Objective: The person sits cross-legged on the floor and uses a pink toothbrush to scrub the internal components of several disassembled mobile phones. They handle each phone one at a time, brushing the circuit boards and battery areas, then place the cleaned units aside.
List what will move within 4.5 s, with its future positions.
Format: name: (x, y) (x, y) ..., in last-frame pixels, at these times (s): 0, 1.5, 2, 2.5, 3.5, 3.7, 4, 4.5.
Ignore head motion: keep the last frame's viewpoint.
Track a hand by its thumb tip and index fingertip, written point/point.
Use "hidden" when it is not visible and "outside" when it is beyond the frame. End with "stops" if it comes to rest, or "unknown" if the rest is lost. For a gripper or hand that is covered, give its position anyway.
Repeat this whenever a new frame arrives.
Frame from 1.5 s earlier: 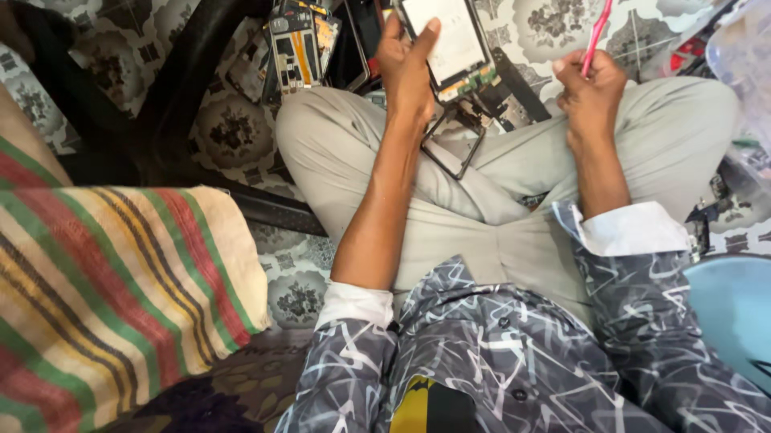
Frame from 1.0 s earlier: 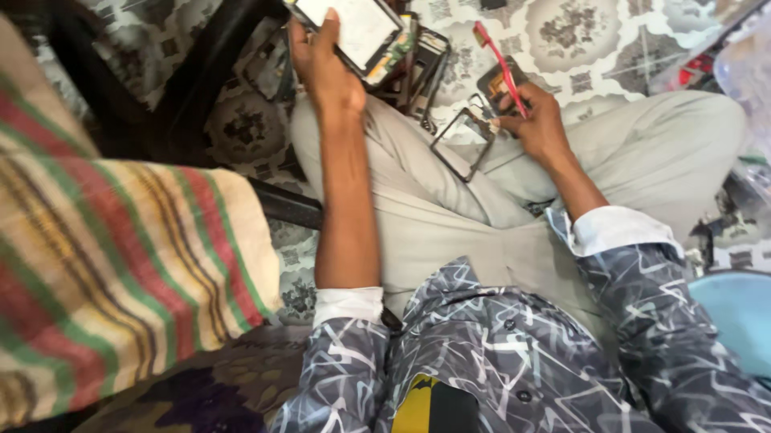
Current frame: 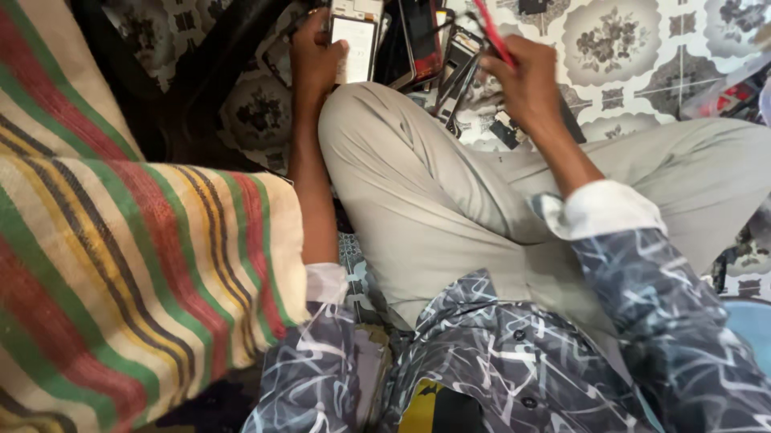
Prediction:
pink toothbrush: (492, 31) (630, 37) (596, 70) (538, 139) (528, 161) stops
hollow black phone frame: (448, 36) (521, 87) stops
black phone panel with orange ribbon cable: (566, 118) (602, 79) (576, 74) (555, 72) (533, 68) (526, 72) (529, 74) (543, 77)
left hand: (343, 42)/(329, 8) (491, 14)/outside (503, 48)/(577, 72) (485, 49)/(563, 59) (458, 48)/(542, 18) (456, 50)/(538, 22) (457, 53)/(537, 25) (460, 52)/(545, 25)
right hand: (482, 58)/(483, 60) (577, 81)/(587, 60) (605, 118)/(607, 95) (560, 177)/(563, 148) (559, 200)/(555, 179) (557, 196)/(549, 176) (558, 200)/(552, 178) (556, 194)/(551, 166)

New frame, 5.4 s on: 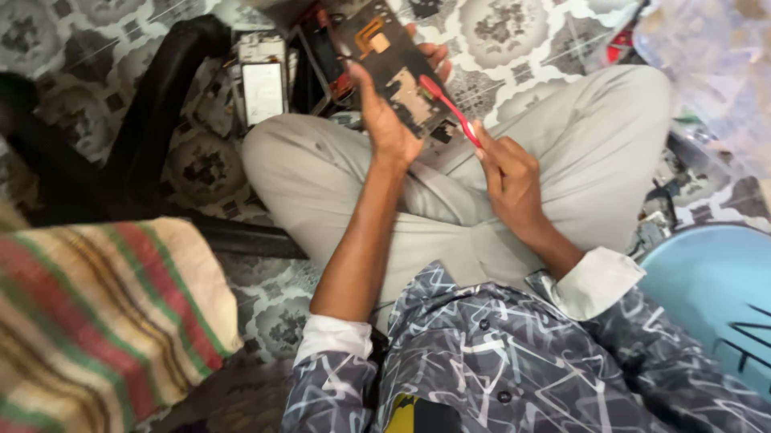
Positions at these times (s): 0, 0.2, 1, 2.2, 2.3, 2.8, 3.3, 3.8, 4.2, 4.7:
pink toothbrush: (459, 115) (452, 119) (484, 80) (469, 87) (497, 73) (454, 128) (440, 135) (471, 133) stops
black phone panel with orange ribbon cable: (395, 70) (402, 68) (441, 84) (442, 90) (449, 88) (443, 75) (427, 80) (393, 78) (404, 82) (405, 77)
left hand: (348, 67)/(409, 25) (353, 67)/(411, 27) (404, 60)/(465, 63) (404, 64)/(470, 76) (412, 63)/(477, 78) (404, 56)/(472, 70) (375, 66)/(456, 69) (344, 73)/(410, 45) (355, 80)/(415, 48) (357, 71)/(416, 31)
right hand: (479, 158)/(467, 133) (481, 154)/(465, 132) (500, 121)/(493, 106) (497, 129)/(492, 101) (505, 119)/(501, 95) (483, 166)/(474, 136) (471, 175)/(460, 143) (497, 176)/(486, 149) (500, 168)/(489, 138) (500, 172)/(492, 141)

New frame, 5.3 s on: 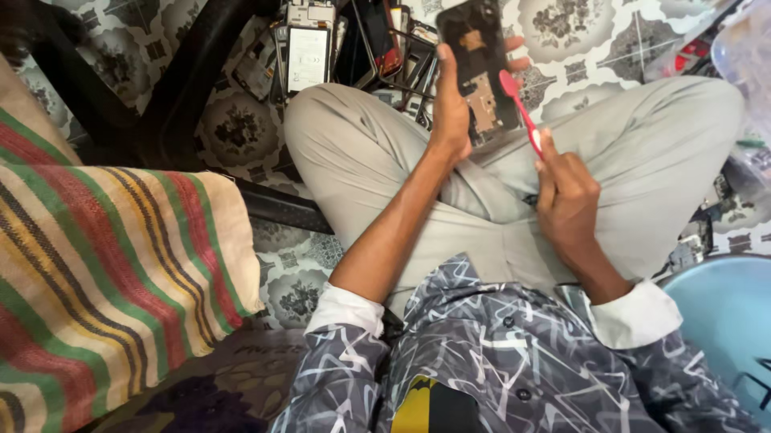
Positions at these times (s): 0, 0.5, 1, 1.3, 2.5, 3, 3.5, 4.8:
pink toothbrush: (526, 117) (572, 66) (536, 119) (522, 135) (497, 125) (526, 80) (511, 71) (527, 70)
black phone panel with orange ribbon cable: (479, 72) (522, 99) (475, 71) (459, 65) (476, 73) (483, 79) stops
left hand: (436, 50)/(503, 32) (494, 61)/(544, 71) (425, 52)/(492, 30) (408, 50)/(475, 24) (421, 55)/(490, 32) (442, 54)/(492, 32) (443, 59)/(501, 42) (444, 59)/(511, 44)
right hand: (544, 157)/(547, 120) (574, 115)/(588, 77) (552, 170)/(551, 137) (544, 184)/(533, 165) (521, 172)/(516, 139) (534, 137)/(531, 117) (525, 121)/(525, 92) (537, 110)/(545, 76)

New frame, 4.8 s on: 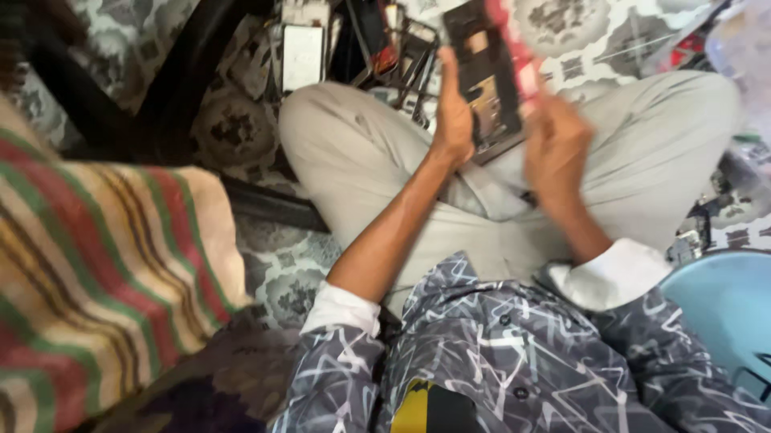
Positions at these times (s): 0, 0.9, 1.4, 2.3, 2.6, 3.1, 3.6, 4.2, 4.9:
pink toothbrush: (522, 63) (493, 126) (494, 157) (525, 140) (517, 144) (514, 51) (516, 82) (485, 86) (520, 71)
black phone panel with orange ribbon cable: (483, 72) (484, 83) (462, 76) (445, 71) (444, 72) (479, 79) (483, 84) stops
left hand: (438, 53)/(505, 37) (422, 51)/(501, 19) (404, 44)/(475, 10) (376, 51)/(452, 12) (373, 51)/(452, 15) (418, 44)/(495, 22) (428, 46)/(509, 32) (441, 50)/(518, 35) (437, 50)/(524, 54)
right hand: (532, 103)/(540, 69) (509, 171)/(511, 133) (515, 194)/(512, 163) (542, 190)/(539, 159) (539, 185)/(539, 153) (529, 98)/(533, 57) (533, 133)/(536, 97) (505, 138)/(510, 100) (533, 118)/(534, 84)

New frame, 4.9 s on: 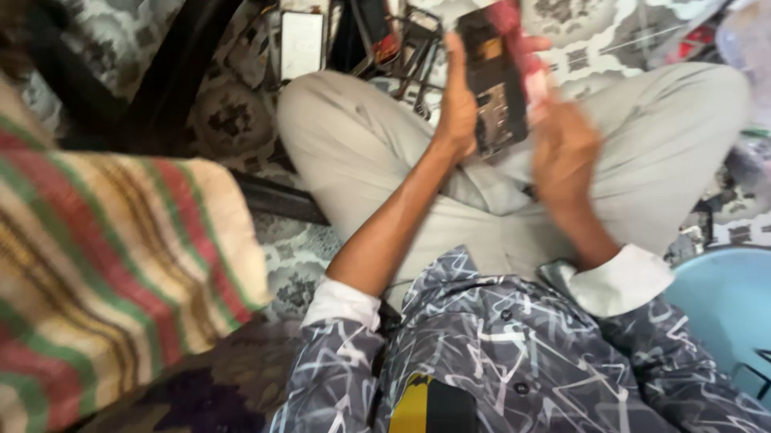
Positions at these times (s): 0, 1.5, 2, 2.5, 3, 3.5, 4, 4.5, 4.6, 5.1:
pink toothbrush: (529, 63) (528, 115) (507, 134) (511, 139) (501, 143) (516, 132) (530, 119) (562, 104) (557, 112) (522, 108)
black phone panel with orange ribbon cable: (493, 79) (466, 72) (436, 65) (438, 61) (434, 63) (437, 61) (436, 62) (451, 65) (455, 66) (459, 70)
left hand: (443, 40)/(533, 45) (410, 35)/(500, 31) (371, 46)/(443, 10) (368, 49)/(438, 3) (361, 52)/(432, 12) (365, 53)/(429, 6) (366, 47)/(445, 16) (380, 38)/(461, 13) (387, 37)/(469, 14) (395, 41)/(483, 28)
right hand: (541, 112)/(542, 77) (545, 164)/(543, 142) (533, 174)/(531, 149) (538, 174)/(537, 156) (531, 179)/(527, 152) (537, 176)/(537, 146) (543, 166)/(544, 137) (560, 157)/(567, 133) (555, 160)/(564, 132) (538, 167)/(531, 156)

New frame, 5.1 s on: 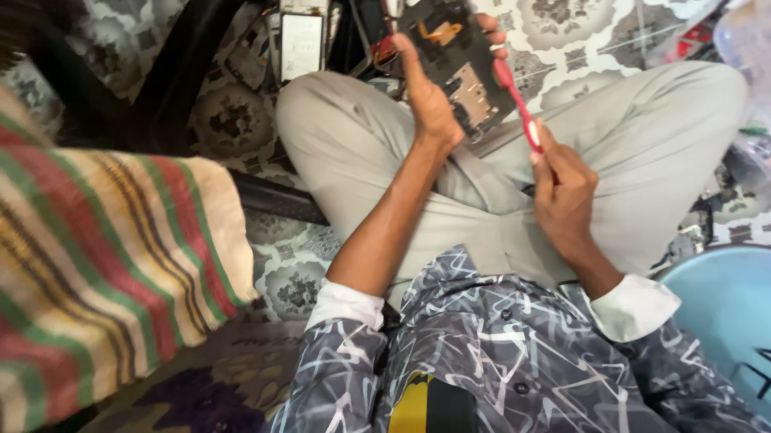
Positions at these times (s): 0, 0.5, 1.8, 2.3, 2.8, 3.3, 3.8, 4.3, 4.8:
pink toothbrush: (520, 106) (509, 101) (498, 55) (479, 61) (476, 76) (482, 80) (495, 98) (526, 94) (533, 109)
black phone panel with orange ribbon cable: (457, 67) (461, 70) (479, 74) (476, 76) (483, 71) (480, 72) (476, 71) (472, 70) (447, 63)
left hand: (393, 38)/(481, 25) (396, 41)/(475, 25) (424, 42)/(509, 25) (426, 46)/(505, 40) (428, 39)/(509, 22) (424, 38)/(514, 23) (419, 34)/(502, 18) (407, 30)/(482, 7) (369, 44)/(441, 6)
right hand: (536, 164)/(529, 154) (527, 156)/(527, 125) (515, 105)/(516, 72) (507, 98)/(514, 59) (518, 115)/(509, 105) (514, 124)/(514, 92) (511, 146)/(511, 121) (536, 150)/(530, 143) (542, 163)/(537, 161)

